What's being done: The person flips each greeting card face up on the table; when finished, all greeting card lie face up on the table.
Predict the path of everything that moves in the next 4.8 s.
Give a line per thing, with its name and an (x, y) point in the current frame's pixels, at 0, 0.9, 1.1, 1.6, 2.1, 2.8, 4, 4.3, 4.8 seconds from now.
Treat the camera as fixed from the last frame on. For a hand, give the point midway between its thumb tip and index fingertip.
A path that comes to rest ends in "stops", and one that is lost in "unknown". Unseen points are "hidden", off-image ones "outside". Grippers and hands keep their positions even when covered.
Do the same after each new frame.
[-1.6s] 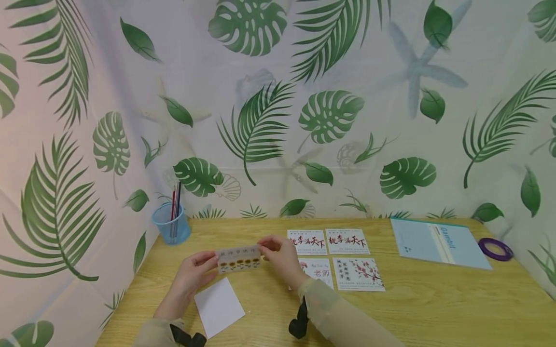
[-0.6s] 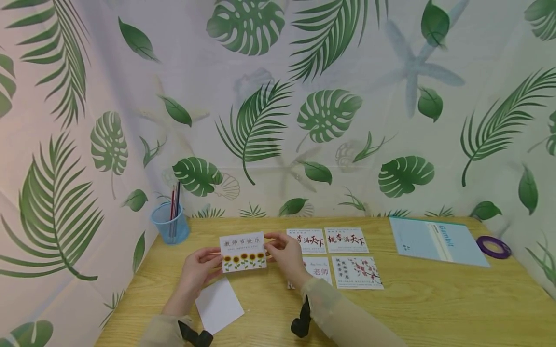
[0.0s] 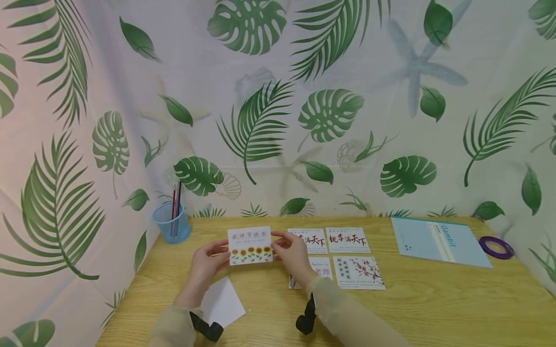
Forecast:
sunflower greeting card: (250, 246) (263, 239) (264, 238) (265, 237) (266, 239) stops
left hand: (243, 241) (255, 237) (256, 236) (257, 236) (259, 235) (259, 236) (254, 236) (249, 237) (242, 243)
right hand: (280, 233) (291, 232) (293, 232) (294, 233) (293, 233) (294, 233) (290, 233) (284, 234) (273, 244)

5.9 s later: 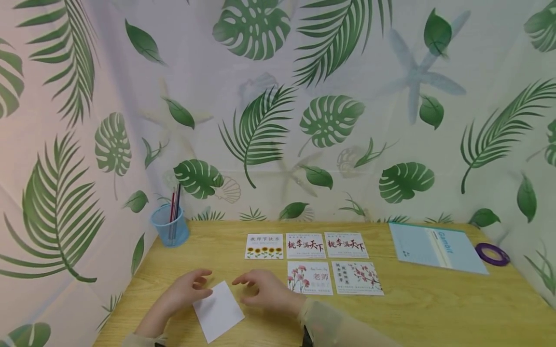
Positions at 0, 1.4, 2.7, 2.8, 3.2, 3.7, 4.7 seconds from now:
left hand: (227, 273) (224, 282) (221, 282) (222, 283) (223, 284) (221, 284) (220, 275)
right hand: (249, 281) (245, 306) (246, 304) (246, 305) (247, 305) (247, 305) (252, 298)

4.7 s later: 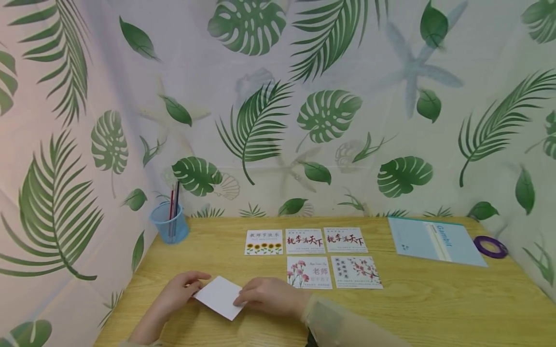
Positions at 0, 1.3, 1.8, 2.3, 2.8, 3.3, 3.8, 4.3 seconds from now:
white greeting card with red calligraphy: (222, 297) (228, 279) (233, 274) (240, 268) (248, 270) (253, 269) (259, 270) (262, 272)
left hand: (220, 272) (224, 266) (225, 260) (230, 254) (237, 253) (244, 253) (251, 257) (254, 258)
right hand: (252, 294) (259, 274) (264, 265) (271, 253) (278, 253) (283, 256) (288, 257) (290, 259)

